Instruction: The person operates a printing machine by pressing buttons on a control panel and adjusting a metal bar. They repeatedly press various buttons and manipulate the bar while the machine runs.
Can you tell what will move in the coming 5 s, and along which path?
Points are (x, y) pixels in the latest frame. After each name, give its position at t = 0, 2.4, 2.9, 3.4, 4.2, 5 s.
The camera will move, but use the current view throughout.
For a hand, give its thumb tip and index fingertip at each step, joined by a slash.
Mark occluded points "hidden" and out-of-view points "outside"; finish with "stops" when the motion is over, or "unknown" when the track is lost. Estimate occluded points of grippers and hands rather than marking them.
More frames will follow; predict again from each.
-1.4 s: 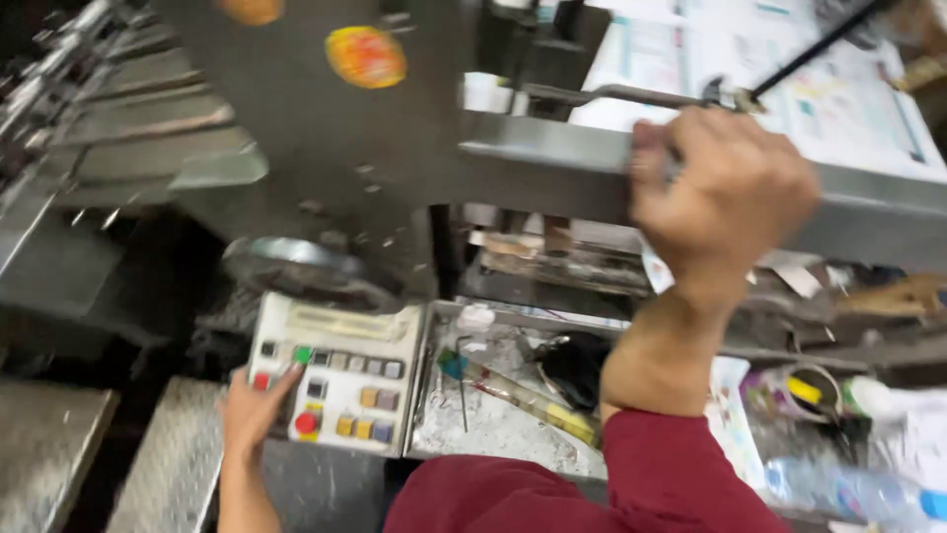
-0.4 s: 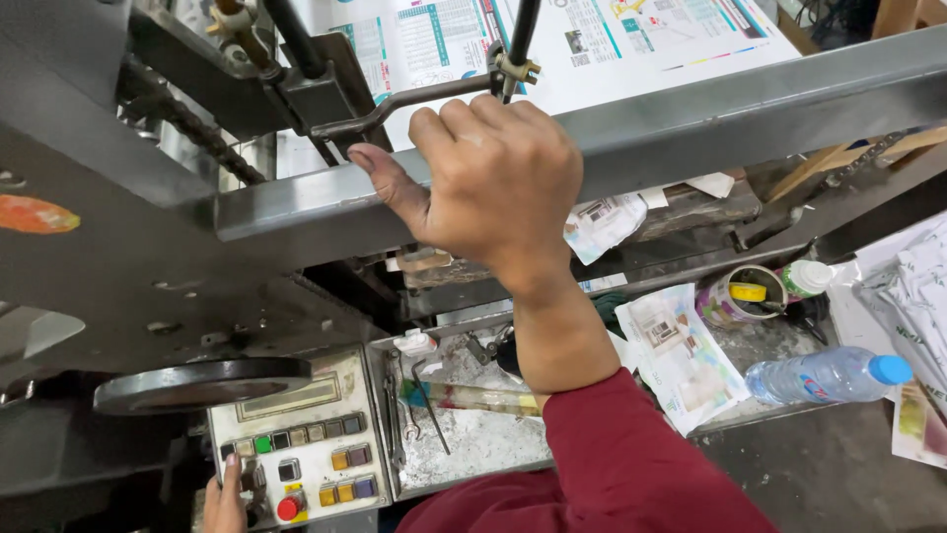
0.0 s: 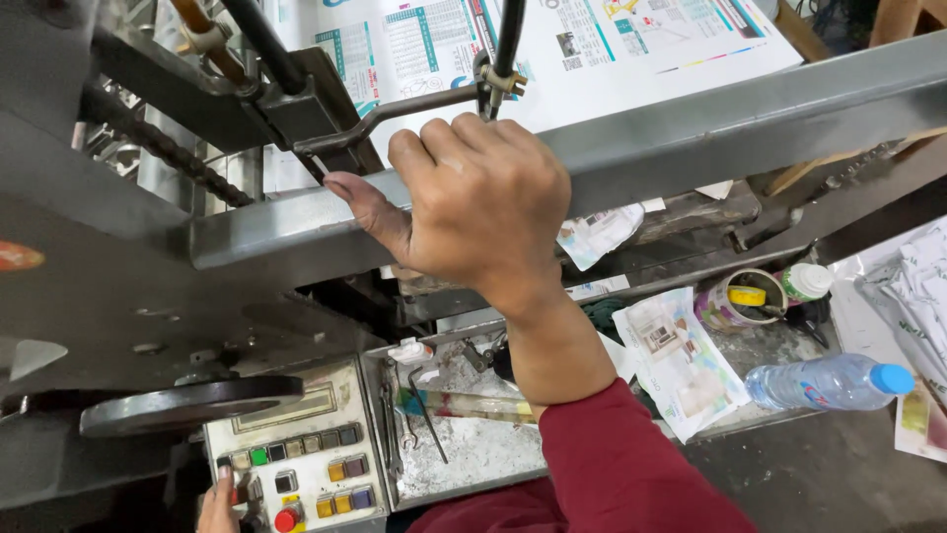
left hand: (232, 478)/(228, 466) (177, 476)/(220, 449) (224, 478)/(203, 478) (184, 531)/(185, 519) (181, 532)/(184, 527) (183, 524)/(179, 520)
right hand: (330, 178)/(414, 169) (477, 241)/(482, 220) unknown

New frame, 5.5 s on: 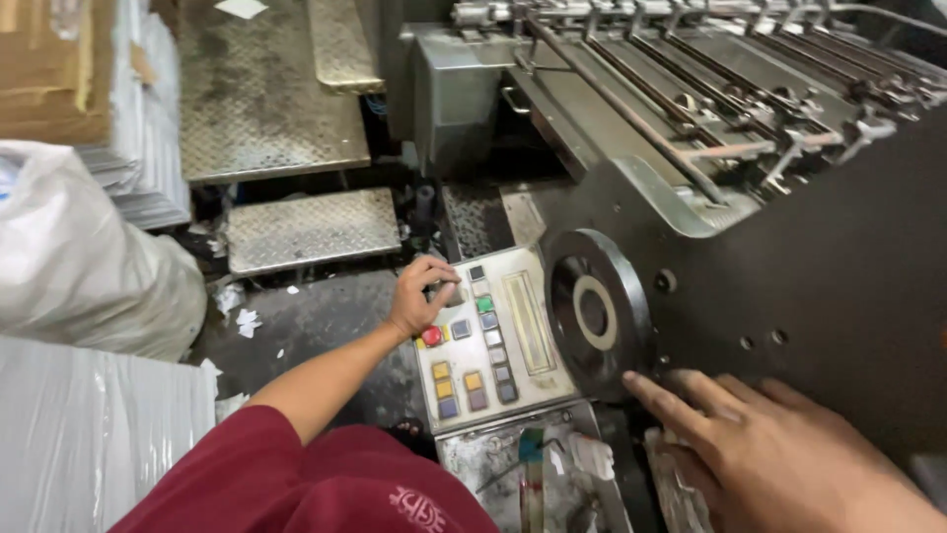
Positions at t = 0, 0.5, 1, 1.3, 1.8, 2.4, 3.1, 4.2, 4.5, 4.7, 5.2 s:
right hand: (668, 459)/(647, 378) (670, 472)/(655, 404) (669, 458)/(656, 402) (689, 476)/(665, 394) (707, 435)/(679, 387) (720, 361)/(694, 354) (689, 402)/(651, 356) (671, 464)/(640, 373) (675, 466)/(643, 380) (675, 461)/(643, 385) (670, 471)/(659, 418)

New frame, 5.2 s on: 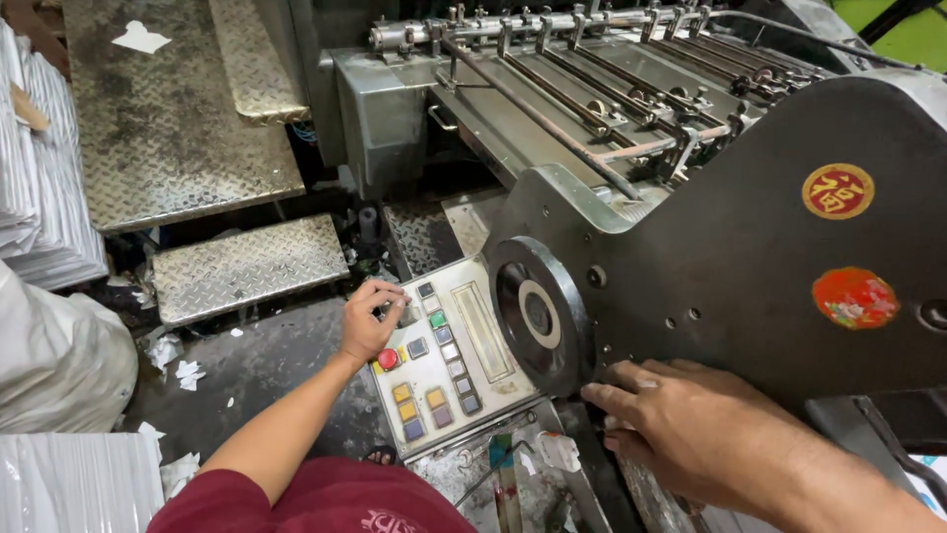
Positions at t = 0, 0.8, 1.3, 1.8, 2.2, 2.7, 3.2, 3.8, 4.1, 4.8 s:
right hand: (609, 444)/(597, 397) (610, 446)/(595, 392) (611, 446)/(595, 392) (612, 452)/(594, 394) (614, 448)/(595, 391) (614, 447)/(596, 391) (664, 418)/(630, 370) (640, 426)/(615, 379) (649, 430)/(615, 382) (634, 441)/(608, 385)

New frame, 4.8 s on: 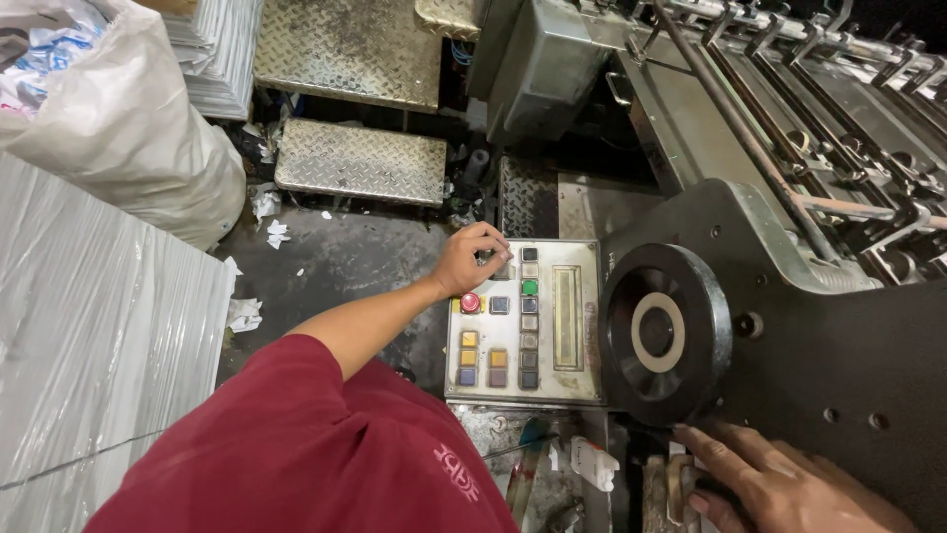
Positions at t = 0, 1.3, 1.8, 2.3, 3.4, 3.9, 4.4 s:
right hand: (697, 499)/(687, 431) (697, 503)/(685, 434) (693, 497)/(685, 431) (691, 496)/(686, 431) (680, 449)/(660, 404) (717, 447)/(677, 408) (690, 507)/(685, 446)

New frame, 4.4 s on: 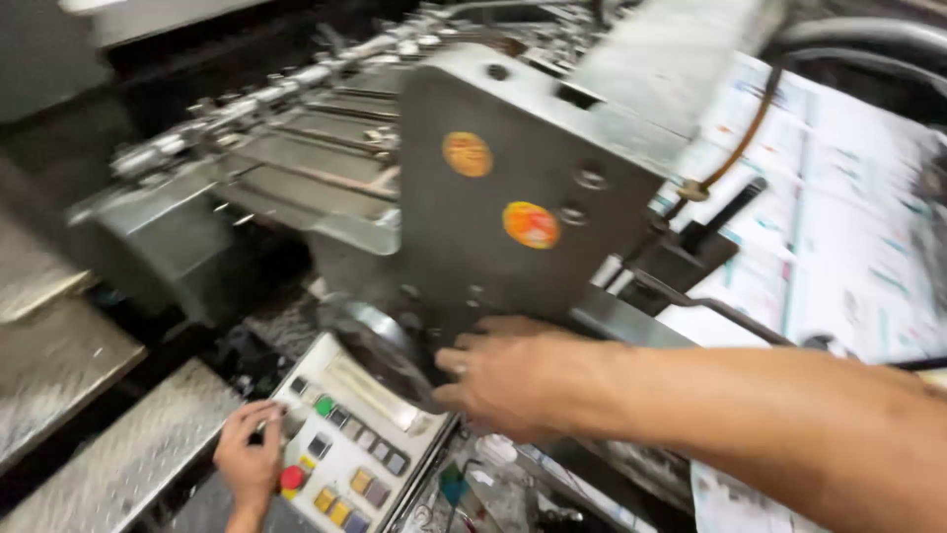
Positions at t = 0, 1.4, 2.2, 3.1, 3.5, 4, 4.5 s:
left hand: (275, 412)/(275, 408) (385, 507)/(369, 433) (392, 472)/(338, 419) (376, 461)/(337, 418) (367, 450)/(320, 410) (362, 454)/(319, 413) (354, 447)/(321, 418)
right hand: (481, 437)/(454, 403) (493, 394)/(425, 338) (500, 411)/(447, 367) (499, 423)/(446, 375) (498, 421)/(441, 375) (512, 410)/(456, 369) (526, 407)/(471, 364)

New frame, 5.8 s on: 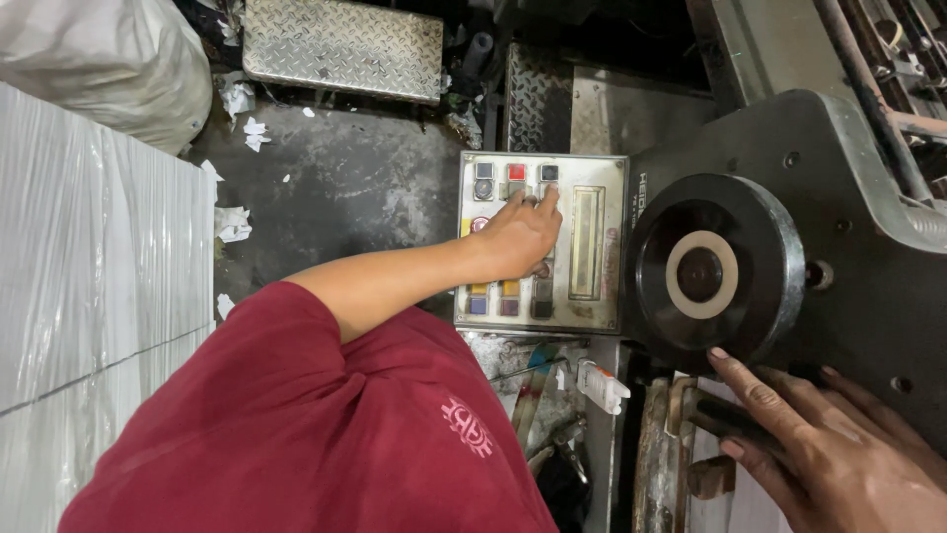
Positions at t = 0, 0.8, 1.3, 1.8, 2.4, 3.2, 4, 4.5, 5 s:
left hand: (537, 270)/(546, 213) (537, 274)/(551, 214) (544, 275)/(562, 205) (547, 279)/(567, 206) (548, 282)/(567, 208) (546, 280)/(562, 207) stops
right hand: (727, 445)/(724, 358) (732, 439)/(727, 347) (733, 445)/(733, 352) (743, 461)/(740, 362) (741, 463)/(739, 366) (740, 473)/(741, 379) (733, 466)/(734, 375) (734, 467)/(731, 373) (731, 456)/(733, 366)

